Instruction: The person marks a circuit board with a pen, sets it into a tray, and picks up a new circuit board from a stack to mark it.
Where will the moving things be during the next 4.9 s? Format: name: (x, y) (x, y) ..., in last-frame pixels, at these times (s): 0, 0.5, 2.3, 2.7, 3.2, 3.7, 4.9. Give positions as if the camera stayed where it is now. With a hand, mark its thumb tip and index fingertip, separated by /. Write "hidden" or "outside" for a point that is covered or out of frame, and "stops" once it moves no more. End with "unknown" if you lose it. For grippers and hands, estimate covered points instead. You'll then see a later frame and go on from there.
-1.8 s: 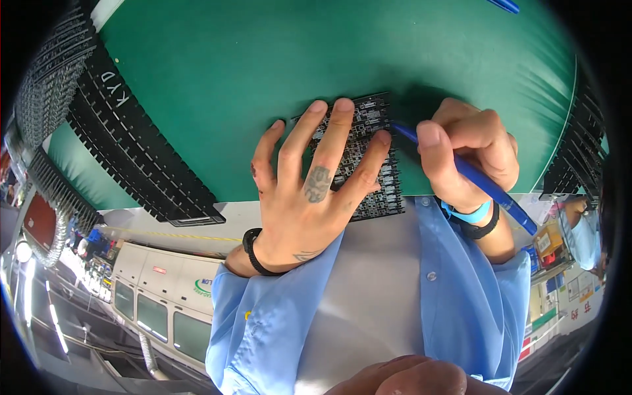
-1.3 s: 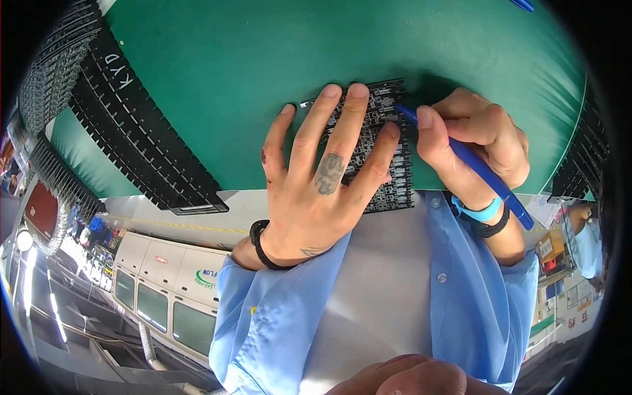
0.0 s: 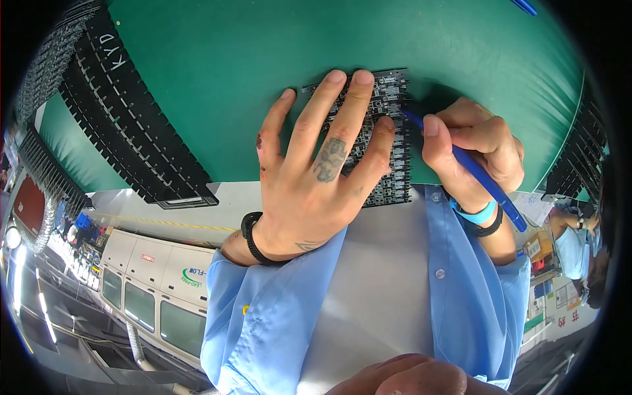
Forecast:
blue marker pen: (468, 164) (466, 164) (457, 192) (460, 204) (457, 195) (460, 202) (475, 211)
right hand: (421, 118)/(455, 139) (419, 118)/(452, 138) (415, 151)/(442, 166) (425, 164)/(450, 183) (416, 154)/(443, 174) (424, 164)/(449, 184) (448, 175)/(468, 194)

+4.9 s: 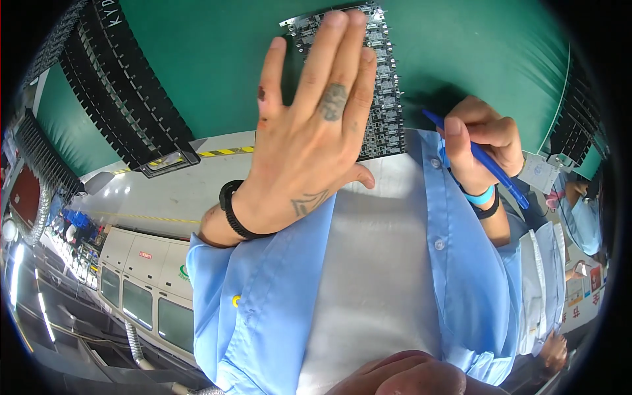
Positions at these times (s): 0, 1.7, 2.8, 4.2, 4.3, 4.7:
black circuit board: (352, 84) (342, 41) (343, 41) hidden (342, 42) (333, 41)
blue marker pen: (479, 154) (470, 123) (464, 148) (457, 158) (457, 157) (472, 148)
left hand: (380, 156)/(387, 60) (368, 132)/(375, 79) (358, 132)/(372, 84) unknown
right hand: (444, 117)/(469, 136) (421, 85)/(452, 101) (417, 105)/(450, 125) (412, 118)/(442, 136) (413, 116)/(443, 133) (422, 118)/(450, 133)

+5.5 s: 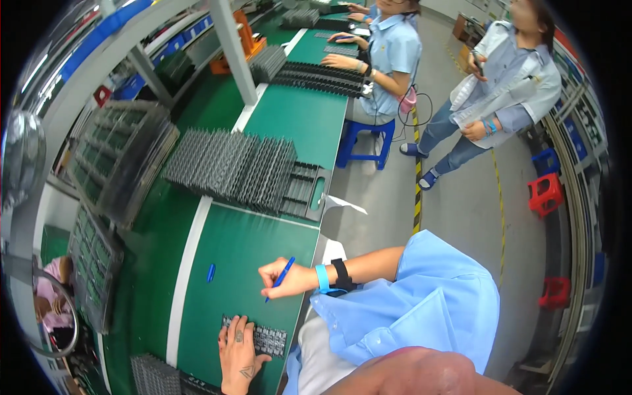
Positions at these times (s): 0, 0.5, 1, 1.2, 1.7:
black circuit board: (255, 337) (230, 323) (239, 329) (251, 319) (254, 316)
blue marker pen: (280, 278) (281, 283) (266, 309) (263, 303) (274, 292)
left hand: (268, 358)/(250, 324) (251, 333)/(203, 313) (248, 343)/(214, 336) (263, 338)/(232, 332) (245, 360)/(229, 335)
right hand: (263, 294)/(277, 286) (259, 299)/(268, 296) (259, 324)/(256, 311) (256, 321)/(253, 307) (262, 311)/(261, 299)

